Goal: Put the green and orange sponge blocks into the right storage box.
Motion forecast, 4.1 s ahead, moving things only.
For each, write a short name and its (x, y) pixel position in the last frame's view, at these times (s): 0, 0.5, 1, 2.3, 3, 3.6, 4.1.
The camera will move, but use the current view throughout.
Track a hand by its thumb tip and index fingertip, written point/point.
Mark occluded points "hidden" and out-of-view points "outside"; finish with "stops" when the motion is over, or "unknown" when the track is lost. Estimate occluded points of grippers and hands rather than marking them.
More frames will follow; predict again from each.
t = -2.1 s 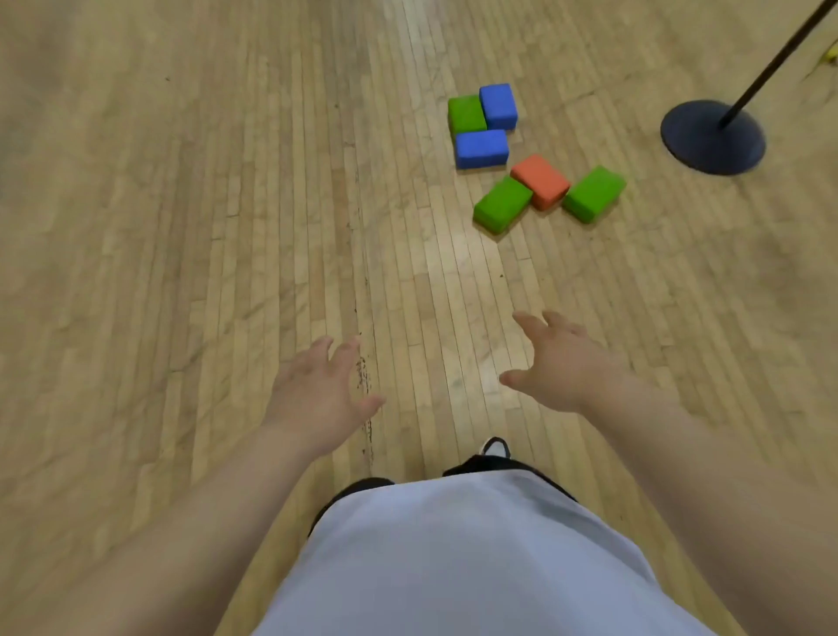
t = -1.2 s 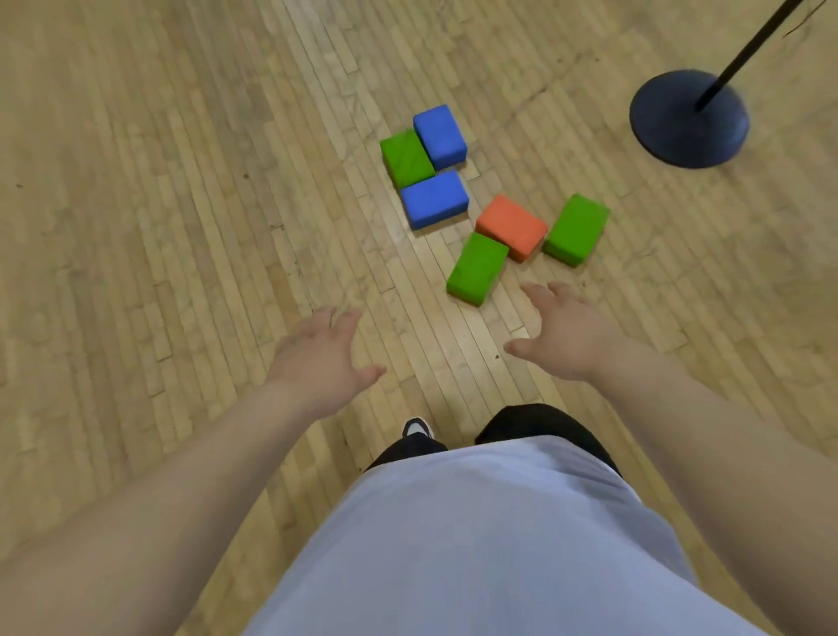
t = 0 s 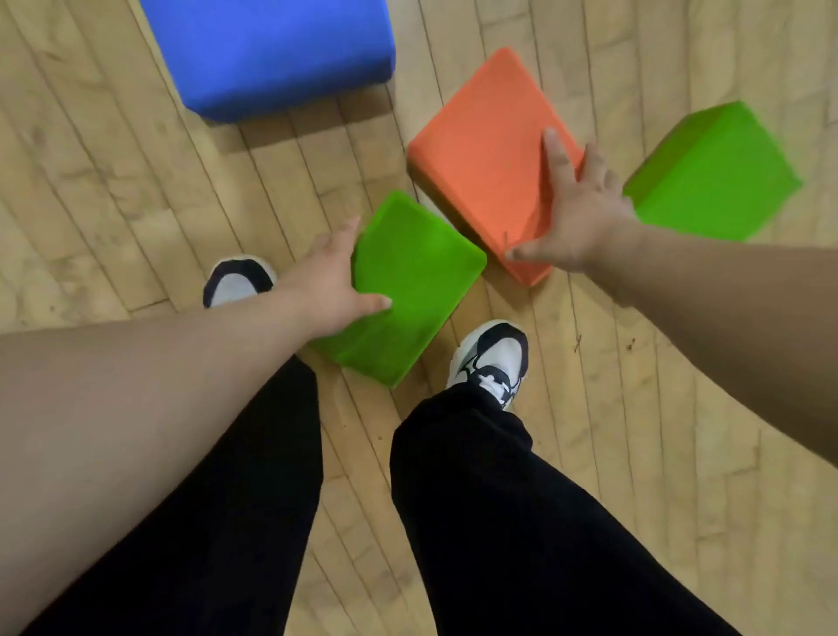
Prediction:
green sponge block: (403, 288) (402, 314) (369, 619) hidden hidden outside outside
orange sponge block: (492, 163) (482, 180) (600, 595) hidden hidden outside outside
left hand: (390, 304)/(356, 213) (394, 314)/(376, 227) outside/(568, 576) unknown
right hand: (505, 260)/(552, 128) (520, 245)/(556, 127) outside unknown

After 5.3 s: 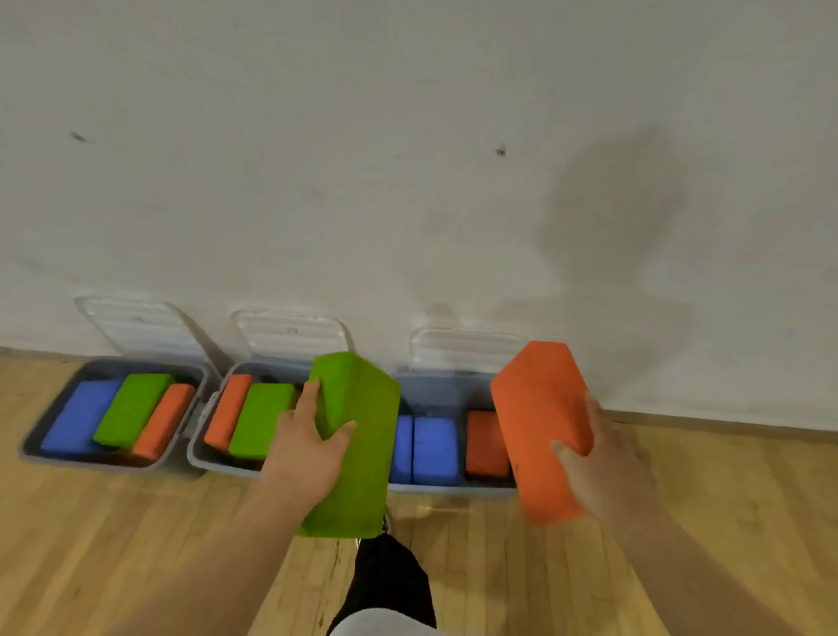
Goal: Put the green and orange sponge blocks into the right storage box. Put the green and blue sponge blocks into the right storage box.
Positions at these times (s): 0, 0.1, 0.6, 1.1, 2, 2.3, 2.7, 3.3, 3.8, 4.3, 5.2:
green sponge block: (354, 443) (364, 405) (414, 416) (450, 444) (497, 431) (497, 431) (497, 431) (497, 431) (497, 431) hidden hidden
orange sponge block: (543, 428) (540, 417) (498, 434) (479, 446) (479, 446) (479, 446) (479, 446) (479, 446) (479, 446) hidden hidden
left hand: (353, 419)/(311, 377) (366, 379)/(333, 342) (414, 393)/(396, 373) (441, 416)/(425, 407) (423, 433)/(410, 410) (388, 376)/(372, 348) (429, 308)/(407, 274) (439, 427)/(383, 413) outside unknown
right hand: (555, 436)/(596, 390) (541, 411)/(581, 376) (491, 408)/(509, 389) (469, 444)/(480, 416) (472, 430)/(478, 406) (436, 369)/(454, 342) (500, 311)/(520, 280) (496, 366)/(477, 329) outside unknown

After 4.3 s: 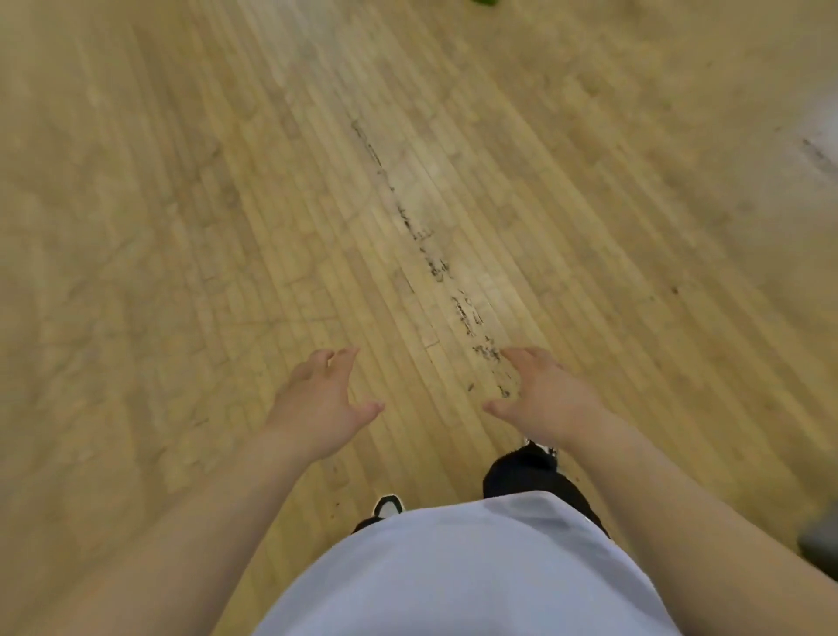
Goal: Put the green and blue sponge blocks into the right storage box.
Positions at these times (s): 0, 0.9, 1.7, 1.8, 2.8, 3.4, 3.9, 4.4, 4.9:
left hand: (382, 397)/(350, 342) (432, 102)/(397, 76) outside outside outside outside outside outside outside
right hand: (482, 400)/(503, 342) (517, 86)/(519, 50) outside outside outside outside outside outside outside

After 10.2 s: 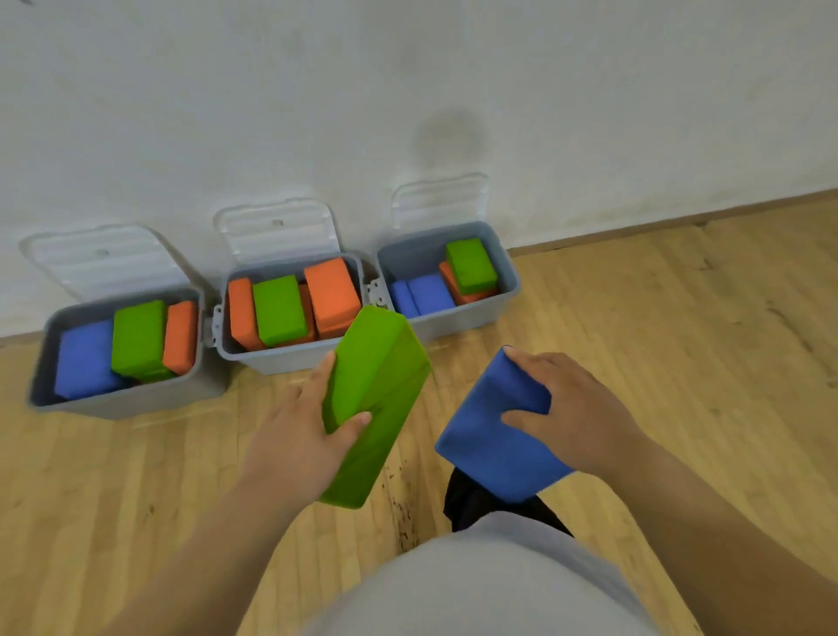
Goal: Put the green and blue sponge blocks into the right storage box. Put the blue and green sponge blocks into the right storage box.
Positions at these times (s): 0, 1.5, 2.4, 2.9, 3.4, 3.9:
green sponge block: (372, 400) (398, 267) (403, 254) stops
blue sponge block: (500, 428) (432, 272) (432, 255) stops
left hand: (366, 406)/(324, 344) (409, 276)/(388, 263) (408, 267)/(385, 255) (401, 143)/(380, 118) outside outside
right hand: (506, 411)/(508, 345) (419, 257)/(415, 249) (431, 266)/(431, 248) (428, 137)/(444, 115) outside outside

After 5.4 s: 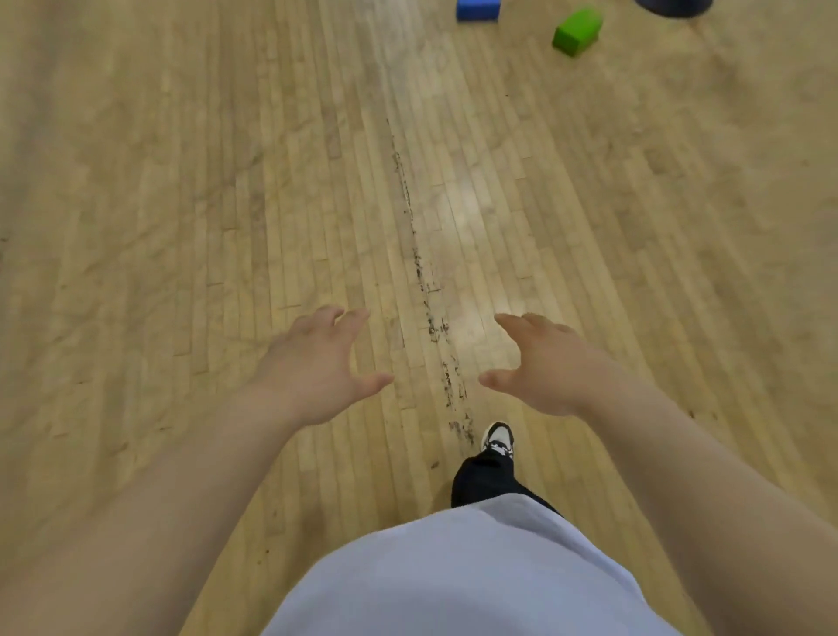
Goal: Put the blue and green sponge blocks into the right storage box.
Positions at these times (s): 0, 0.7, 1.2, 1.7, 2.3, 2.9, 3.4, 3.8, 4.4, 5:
blue sponge block: (478, 8) (478, 8) (478, 8) (478, 8) (478, 8) (478, 8) (478, 8) (483, 10) outside (549, 19)
left hand: (395, 368)/(364, 301) (413, 49)/(399, 22) outside outside outside outside outside (487, 1)/outside outside (553, 8)/(549, 2)
right hand: (476, 373)/(498, 307) (471, 52)/(491, 31) outside outside outside outside outside (495, 6)/(503, 2) outside (580, 24)/(593, 14)

